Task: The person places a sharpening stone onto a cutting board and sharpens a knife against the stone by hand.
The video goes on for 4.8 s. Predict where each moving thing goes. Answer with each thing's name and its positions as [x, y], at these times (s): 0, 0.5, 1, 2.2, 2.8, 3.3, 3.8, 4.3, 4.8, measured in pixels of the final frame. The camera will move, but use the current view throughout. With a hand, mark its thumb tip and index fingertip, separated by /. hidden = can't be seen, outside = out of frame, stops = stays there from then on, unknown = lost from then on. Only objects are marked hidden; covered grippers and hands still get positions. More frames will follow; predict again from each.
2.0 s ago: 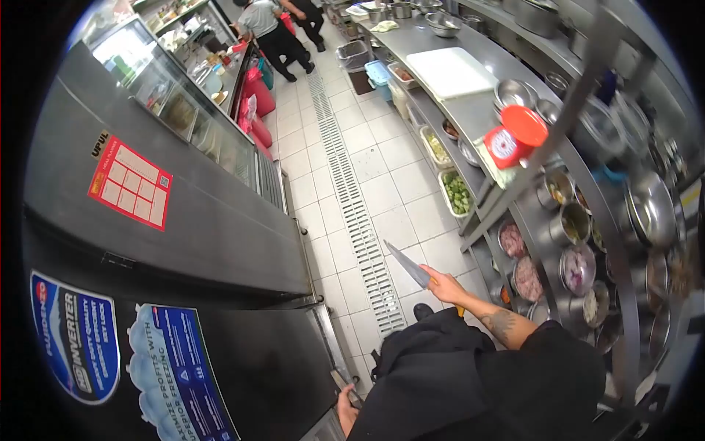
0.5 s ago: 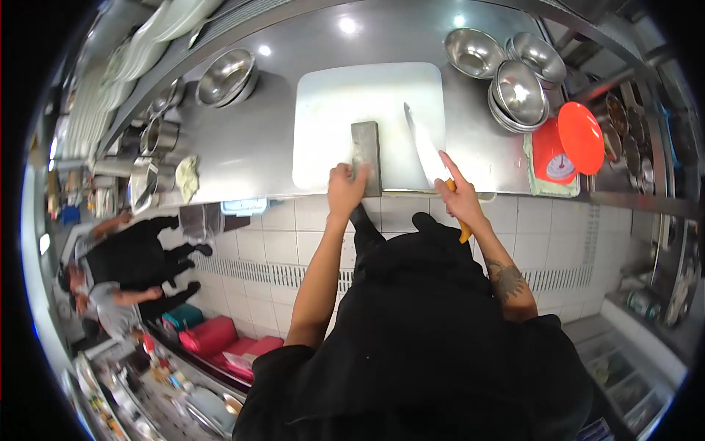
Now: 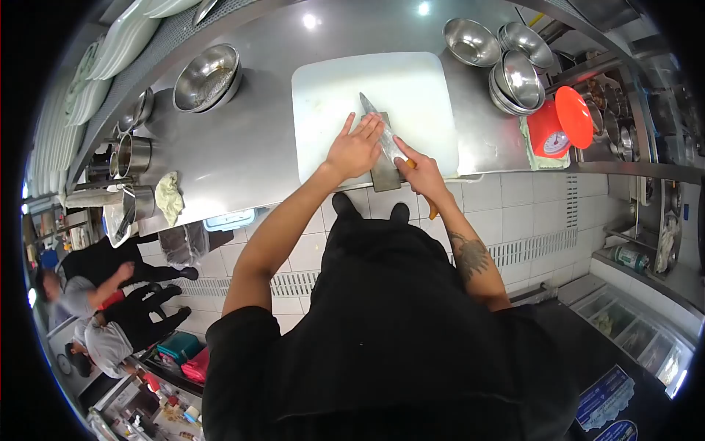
kitchen knife with orange handle: [397, 153] [417, 211] [418, 218] [392, 144] [395, 133] [391, 133] [390, 136] stops
left hand: [378, 146]/[379, 121] [399, 199]/[399, 171] [408, 209]/[401, 180] [379, 140]/[374, 120] [380, 136]/[376, 113] [377, 135]/[372, 112] [379, 135]/[371, 112] [378, 144]/[373, 122] [374, 142]/[374, 117]
right hand: [397, 162]/[396, 140] [418, 212]/[416, 185] [420, 220]/[418, 195] [397, 157]/[393, 135] [396, 148]/[394, 126] [393, 148]/[389, 127] [393, 148]/[390, 127] [394, 155]/[390, 135] [394, 155]/[391, 133]

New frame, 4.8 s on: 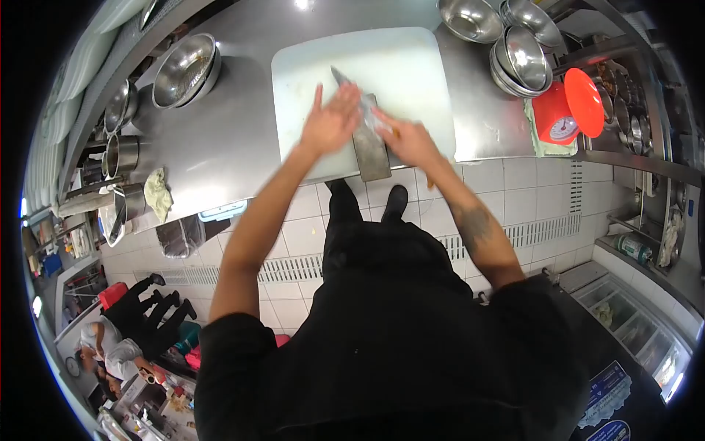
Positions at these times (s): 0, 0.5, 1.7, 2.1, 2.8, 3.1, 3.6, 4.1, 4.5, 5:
kitchen knife with orange handle: [379, 125] [374, 103] [412, 142] [375, 118] [368, 95] [385, 143] [390, 145] [389, 140] [384, 114] [385, 100]
gray rectangular sharpening stone: [370, 140] [370, 140] [362, 113] stops
left hand: [360, 127]/[359, 99] [357, 91]/[349, 69] [361, 119]/[335, 85] [363, 115]/[356, 86] [354, 100]/[361, 74] [370, 142]/[370, 112] [381, 146]/[373, 115] [383, 140]/[375, 110] [374, 111]/[368, 85] [369, 95]/[368, 71]
right hand: [382, 141]/[378, 117] [375, 107]/[373, 86] [417, 142]/[406, 124] [374, 122]/[369, 99] [373, 110]/[372, 90] [387, 146]/[381, 122] [395, 150]/[387, 127] [396, 142]/[389, 117] [387, 114]/[381, 92] [387, 101]/[383, 82]

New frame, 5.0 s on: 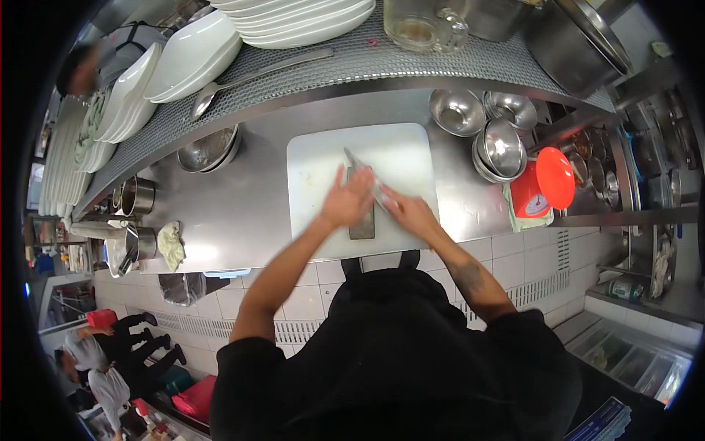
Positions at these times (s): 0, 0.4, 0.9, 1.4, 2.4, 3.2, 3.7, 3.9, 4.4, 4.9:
kitchen knife with orange handle: [382, 196] [371, 166] [373, 169] [379, 188] [374, 196] [389, 260] [381, 265] [364, 217] [367, 220] [371, 219]
left hand: [369, 191]/[369, 169] [363, 164]/[358, 144] [366, 169]/[362, 149] [375, 190]/[369, 168] [368, 197]/[361, 176] [374, 256]/[373, 234] [370, 264]/[364, 240] [355, 222]/[349, 200] [358, 222]/[351, 199] [360, 220]/[355, 197]
right hand: [384, 198]/[381, 180] [371, 171]/[369, 154] [373, 173]/[372, 157] [384, 196]/[382, 180] [377, 205]/[373, 188] [390, 256]/[382, 239] [382, 259]/[373, 242] [370, 228]/[364, 211] [372, 227]/[366, 211] [376, 226]/[370, 210]

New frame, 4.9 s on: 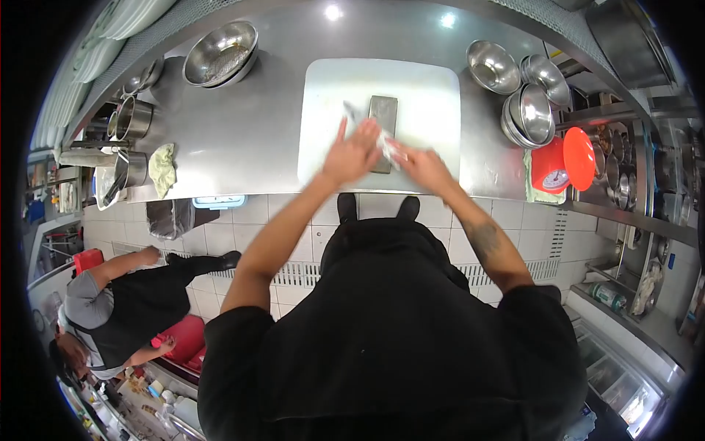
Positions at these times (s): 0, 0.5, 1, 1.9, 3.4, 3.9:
kitchen knife with orange handle: [390, 152] [403, 169] [417, 177] [422, 189] [415, 184] [415, 176]
left hand: [378, 152]/[376, 127] [391, 171]/[390, 144] [402, 174]/[401, 148] [410, 193]/[409, 162] [409, 186]/[405, 152] [408, 176]/[407, 144]
right hand: [395, 160]/[390, 143] [408, 176]/[402, 157] [419, 178]/[413, 158] [424, 191]/[421, 171] [418, 184]/[416, 165] [418, 183]/[417, 162]

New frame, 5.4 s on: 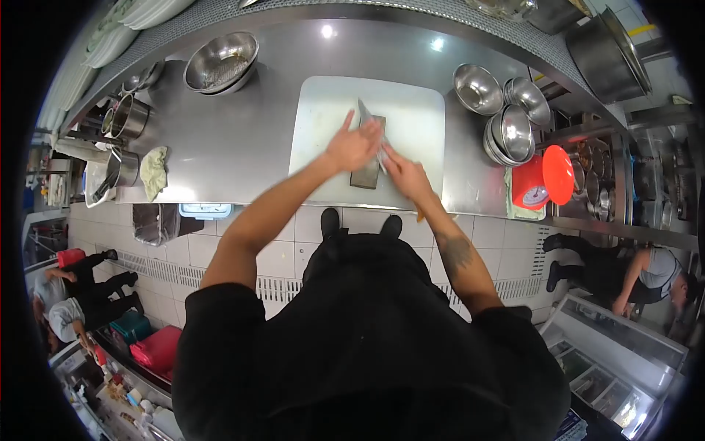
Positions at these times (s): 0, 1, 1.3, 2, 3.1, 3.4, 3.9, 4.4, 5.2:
kitchen knife with orange handle: [384, 157] [374, 154] [378, 199] [374, 149] [383, 140] [382, 190] [377, 186] [373, 169] [382, 143]
left hand: [374, 158]/[378, 138] [364, 156]/[364, 129] [371, 208]/[370, 176] [368, 157]/[362, 131] [372, 143]/[371, 120] [375, 198]/[371, 167] [373, 192]/[367, 160] [369, 178]/[365, 149] [369, 148]/[365, 124]
right hand: [387, 170]/[387, 152] [376, 163]/[374, 146] [384, 202]/[380, 183] [377, 156]/[372, 144] [381, 148]/[377, 136] [385, 198]/[381, 182] [379, 193]/[375, 175] [377, 178]/[374, 160] [383, 153]/[379, 137]

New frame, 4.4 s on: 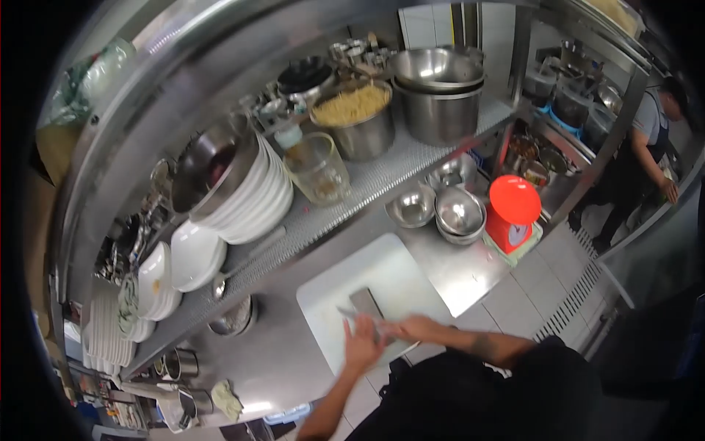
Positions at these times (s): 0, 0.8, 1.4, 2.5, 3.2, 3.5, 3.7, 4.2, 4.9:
kitchen knife with orange handle: [381, 327] [373, 307] [362, 297] [358, 298] [377, 318] [378, 311] [371, 308] [375, 309] [412, 336]
left hand: [384, 334]/[367, 316] [370, 314]/[356, 298] [364, 307]/[351, 293] [366, 311]/[349, 292] [377, 326]/[362, 307] [376, 322]/[362, 303] [373, 314]/[358, 297] [380, 316]/[364, 301] [422, 341]/[400, 324]
right hand: [388, 332]/[378, 321] [378, 314]/[369, 304] [370, 308]/[362, 298] [368, 304]/[361, 295] [383, 324]/[374, 314] [385, 319]/[375, 309] [376, 313]/[370, 304] [382, 316]/[375, 307] [418, 338]/[409, 327]

